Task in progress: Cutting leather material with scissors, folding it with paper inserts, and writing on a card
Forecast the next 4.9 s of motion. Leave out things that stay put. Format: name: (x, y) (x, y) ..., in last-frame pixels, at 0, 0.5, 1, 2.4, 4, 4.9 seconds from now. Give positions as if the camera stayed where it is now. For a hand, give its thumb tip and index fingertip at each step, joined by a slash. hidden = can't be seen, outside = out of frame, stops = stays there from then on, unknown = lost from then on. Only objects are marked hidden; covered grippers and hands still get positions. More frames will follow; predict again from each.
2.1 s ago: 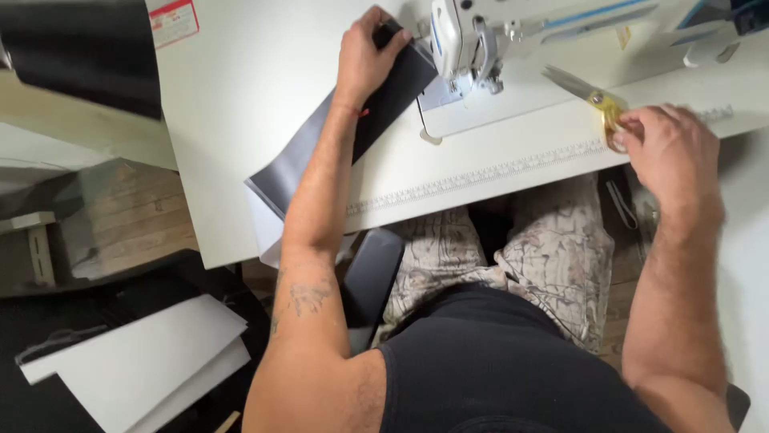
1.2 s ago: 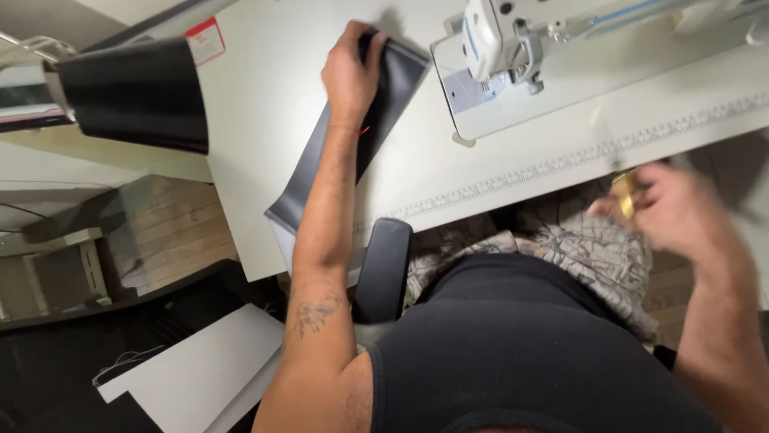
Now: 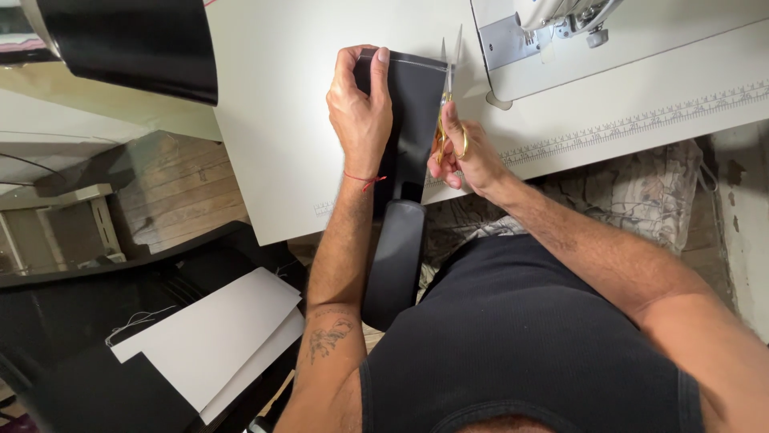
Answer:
gold-handled scissors: (448, 101) (452, 95) (570, 98) hidden outside outside
black leather strip with white ends: (411, 126) (412, 128) (368, 119) (337, 170) (454, 198) (467, 165)
left hand: (379, 52)/(377, 61) (380, 56)/(379, 64) (320, 24)/(335, 9) (331, 152)/(287, 188) (414, 257)/(401, 183) (228, 212)/(192, 176)
right hand: (447, 106)/(451, 159) (449, 103)/(454, 152) (567, 149)/(612, 109) (409, 133)/(418, 101) (714, 41)/(726, 46) outside

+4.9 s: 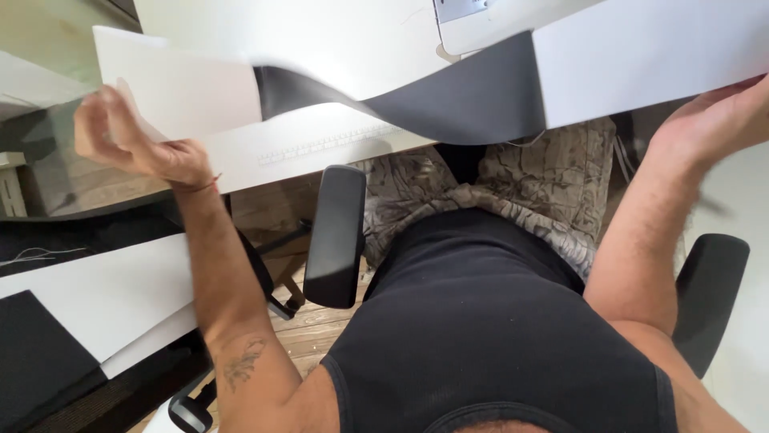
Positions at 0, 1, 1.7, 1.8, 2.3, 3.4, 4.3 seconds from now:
black leather strip with white ends: (402, 106) (399, 105) (350, 98) (344, 99) (353, 94) (350, 73) (349, 63)
left hand: (150, 147)/(105, 96) (282, 145)/(274, 111) (444, 109)/(468, 70) (441, 108)/(463, 71) (446, 113)/(479, 75) (454, 83)/(479, 33) (454, 78)/(478, 25)
right hand: outside (701, 43)/(715, 24) (484, 72)/(485, 25) (488, 70)/(489, 25) (461, 128)/(464, 118) (454, 81)/(477, 15) (449, 75)/(473, 4)

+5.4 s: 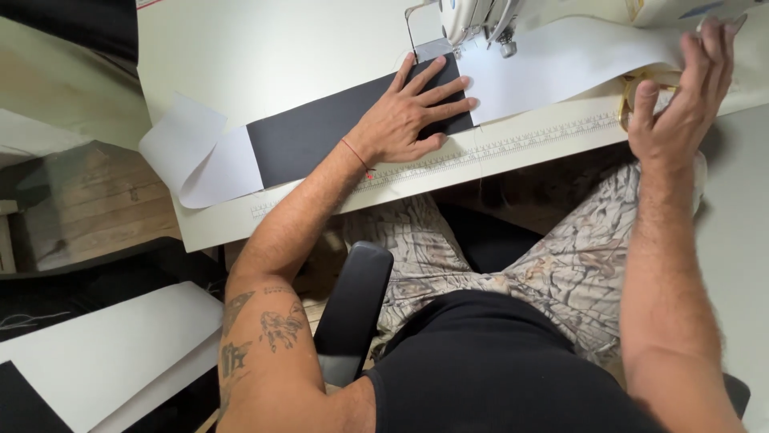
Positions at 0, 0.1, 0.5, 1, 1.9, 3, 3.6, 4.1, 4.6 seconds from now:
black leather strip with white ends: (351, 123) (346, 119) (364, 109) (378, 105) (370, 92) (377, 77) (359, 85) (375, 89) (381, 83)
left hand: (448, 134)/(478, 98) (446, 137)/(474, 98) (466, 137)/(496, 90) (475, 140)/(506, 96) (474, 126)/(504, 77) (478, 110)/(509, 72) (469, 71)/(469, 55) (480, 72)/(480, 48) (481, 71)/(479, 53)
right hand: (651, 79)/(690, 29) (644, 83)/(687, 31) (689, 77)/(740, 20) (689, 84)/(747, 37) (514, 123)/(535, 65) (516, 105)/(540, 50) (487, 123)/(505, 65) (483, 133)/(507, 72) (483, 133)/(509, 71)

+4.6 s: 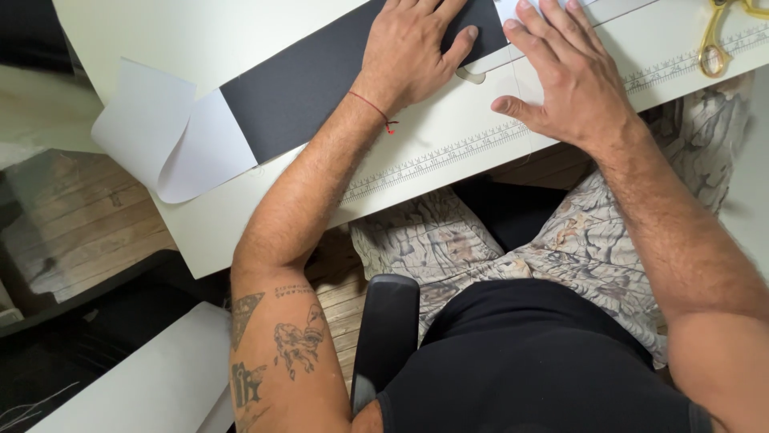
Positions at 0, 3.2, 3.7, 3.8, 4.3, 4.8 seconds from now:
black leather strip with white ends: (348, 66) (327, 33) (315, 40) (316, 46) (322, 69) (312, 67)
left hand: (472, 26)/(463, 1) outside outside unknown

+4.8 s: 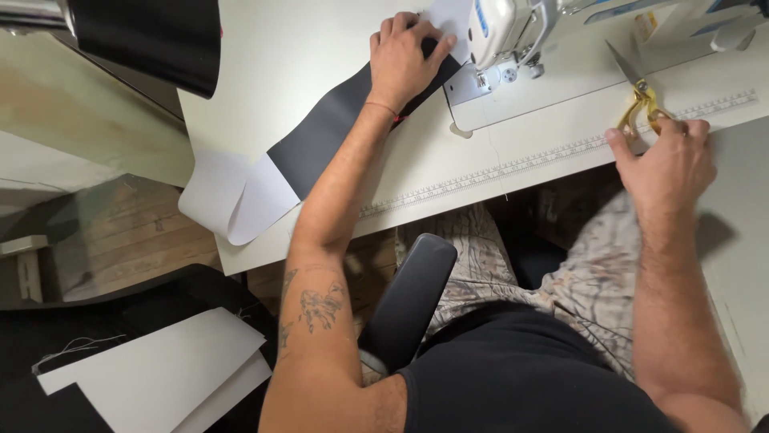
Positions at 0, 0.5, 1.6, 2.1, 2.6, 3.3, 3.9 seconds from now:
gold-handled scissors: (643, 94) (641, 123) (428, 121) (427, 101) (428, 104) (587, 111) (602, 138)
black leather strip with white ends: (351, 118) (363, 122) (372, 137) (374, 152) (374, 155) (371, 162) (468, 250)
left hand: (452, 39)/(437, 38) (449, 42)/(413, 20) (368, 32)/(342, 66) (368, 52)/(350, 88) (372, 56)/(362, 89) (375, 97)/(374, 63) (441, 256)/(431, 211)
right hand: (610, 133)/(662, 120) (631, 181)/(650, 164) (432, 136)/(411, 191) (424, 123)/(419, 175) (421, 127)/(421, 173) (578, 156)/(610, 147) (571, 151)/(558, 142)

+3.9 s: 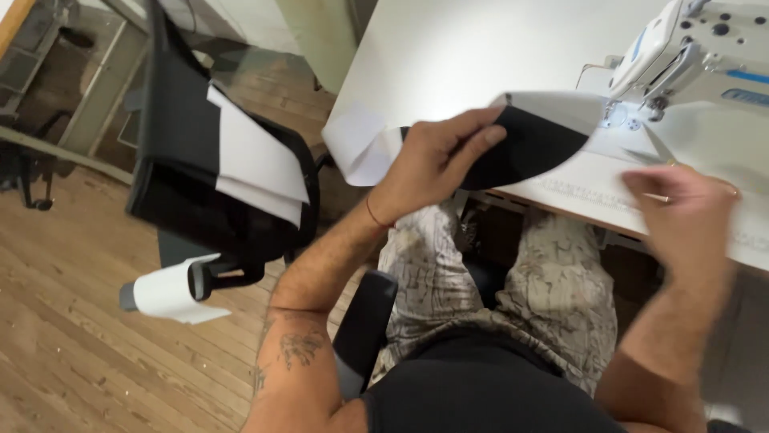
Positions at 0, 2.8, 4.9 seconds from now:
gold-handled scissors: (662, 156) (607, 205) hidden
black leather strip with white ends: (511, 150) outside (331, 372)
left hand: (492, 137)/(506, 110) (331, 400)/(354, 380) (233, 334)/(247, 306)
right hand: (635, 185)/(631, 179) (594, 263)/(599, 215) (487, 153)/(479, 146)

